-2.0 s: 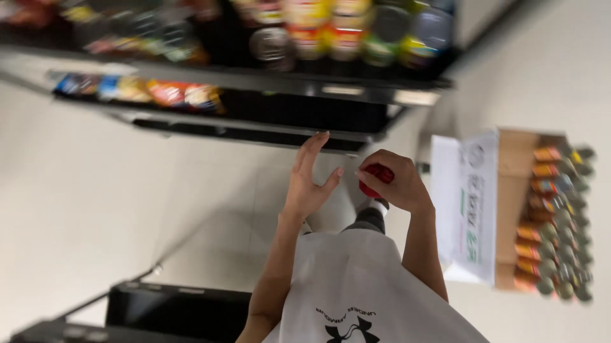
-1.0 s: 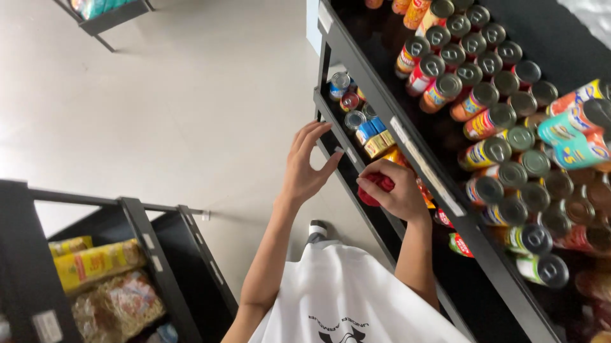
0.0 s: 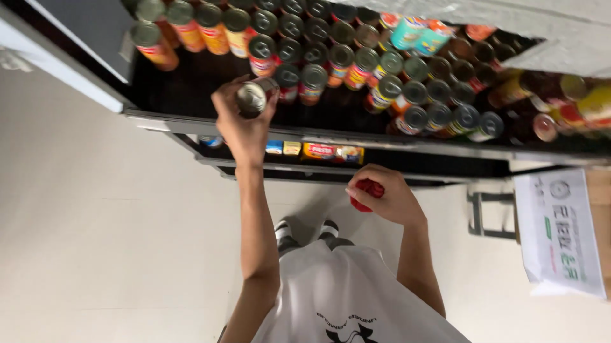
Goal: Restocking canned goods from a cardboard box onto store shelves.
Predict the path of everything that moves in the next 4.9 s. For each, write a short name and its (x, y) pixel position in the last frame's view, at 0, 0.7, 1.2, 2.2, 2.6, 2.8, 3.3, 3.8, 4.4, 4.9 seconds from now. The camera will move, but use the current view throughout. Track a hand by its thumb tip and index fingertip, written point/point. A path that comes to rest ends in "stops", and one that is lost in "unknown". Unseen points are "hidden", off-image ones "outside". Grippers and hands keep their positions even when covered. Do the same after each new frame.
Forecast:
crumpled red cloth: (367, 194) (570, 276) outside outside outside outside outside outside (521, 267) (391, 195)
small orange pull-tab can: (254, 97) (551, 219) outside outside outside outside stops
left hand: (275, 93)/(241, 83) (543, 234)/(539, 193) outside outside outside outside outside outside (494, 295)/(473, 285) (356, 218)/(336, 211)
right hand: (350, 192)/(353, 186) (559, 264)/(559, 260) outside outside outside outside outside outside (513, 277)/(502, 266) (381, 205)/(375, 195)

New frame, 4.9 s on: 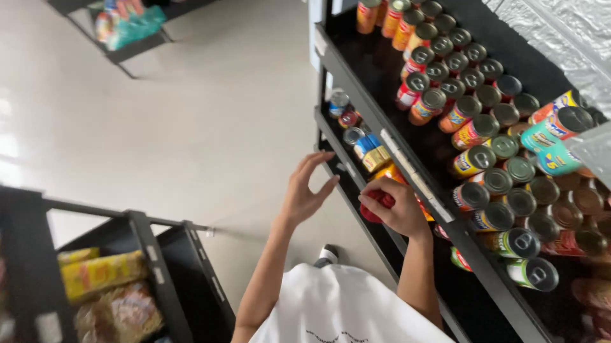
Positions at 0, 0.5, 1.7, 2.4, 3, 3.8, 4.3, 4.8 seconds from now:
crumpled red cloth: (376, 205) (400, 171) outside outside outside outside outside outside
red pull-tab can: (412, 90) (410, 87) outside outside outside outside outside outside
left hand: (337, 178)/(331, 155) (400, 100)/(403, 70) outside outside outside outside outside outside
right hand: (362, 199)/(367, 194) (390, 160)/(396, 158) outside outside outside outside outside outside

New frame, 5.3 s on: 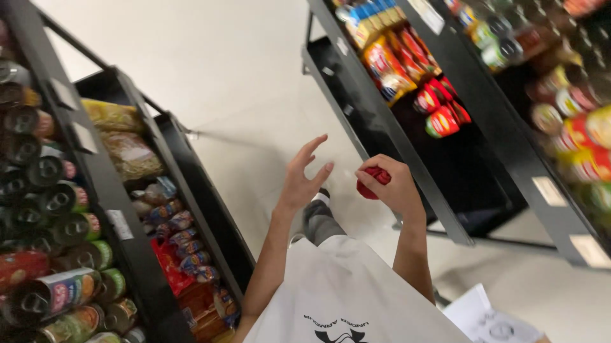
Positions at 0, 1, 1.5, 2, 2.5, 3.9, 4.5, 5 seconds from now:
crumpled red cloth: (372, 182) outside outside (402, 2) (418, 182) outside outside outside
orange can with plain lid: hidden outside outside outside (474, 106) outside outside outside
left hand: (332, 163)/(324, 135) outside outside outside (463, 118)/(495, 98) outside outside outside
right hand: (357, 174)/(363, 170) outside outside outside (426, 168)/(430, 174) outside outside outside

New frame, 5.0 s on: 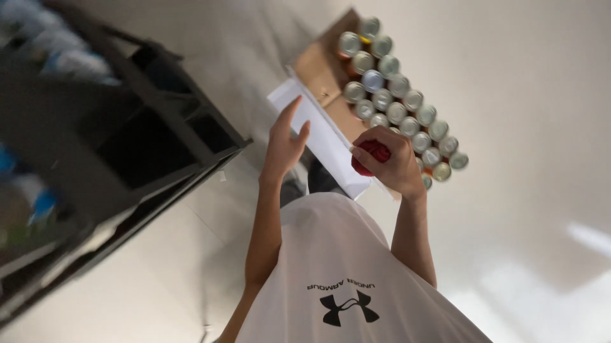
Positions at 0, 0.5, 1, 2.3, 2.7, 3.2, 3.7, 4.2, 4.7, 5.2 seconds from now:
crumpled red cloth: (369, 157) (177, 319) outside outside outside outside outside outside (293, 301) (390, 167)
red-orange pull-tab can: hidden hidden hidden outside outside outside outside outside (268, 213) (326, 91)
left hand: (309, 123)/(299, 97) outside/(103, 335) outside outside outside outside outside outside (277, 225)/(276, 195) (333, 105)/(327, 76)
right hand: (353, 152)/(359, 145) (164, 327)/(163, 316) outside outside outside outside outside outside (285, 287)/(296, 282) (379, 157)/(386, 150)

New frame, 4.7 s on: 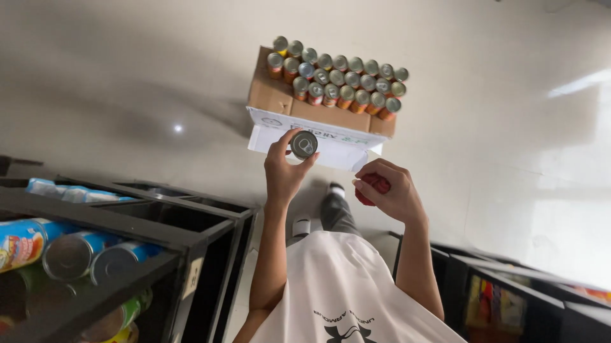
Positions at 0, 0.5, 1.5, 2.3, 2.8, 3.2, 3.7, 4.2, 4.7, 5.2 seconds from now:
crumpled red cloth: (371, 189) (355, 61) (333, 62) outside outside outside outside outside outside outside
red-orange pull-tab can: (304, 145) (281, 86) stops
left hand: (317, 154)/(300, 129) (294, 83)/(276, 68) (287, 87)/(265, 76) outside outside outside outside outside outside outside
right hand: (357, 182)/(362, 176) (342, 61)/(344, 55) (322, 67)/(321, 58) outside outside outside outside outside outside outside

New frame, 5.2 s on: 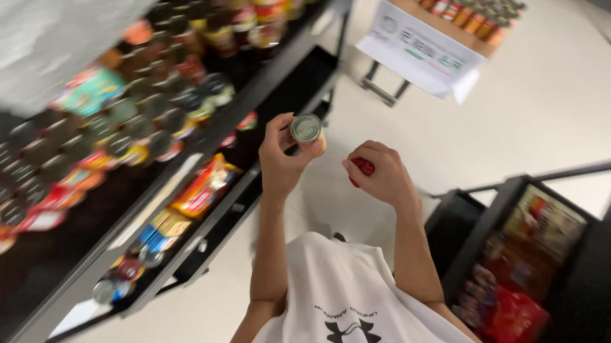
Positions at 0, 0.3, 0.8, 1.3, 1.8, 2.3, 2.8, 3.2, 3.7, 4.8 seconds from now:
crumpled red cloth: (361, 170) (442, 136) (485, 18) outside outside outside outside (400, 70) (340, 174) (112, 231)
orange and yellow can: (307, 131) (408, 87) outside outside outside outside outside outside hidden hidden
left hand: (319, 141)/(292, 114) (419, 100)/(399, 70) outside outside outside outside outside (395, 110)/(380, 107) (352, 225)/(338, 230) (55, 246)/(7, 247)
right hand: (345, 163)/(350, 162) (431, 126)/(433, 127) (477, 8)/(478, 14) outside outside outside outside (393, 79)/(390, 77) (339, 189)/(332, 184) (94, 240)/(96, 233)

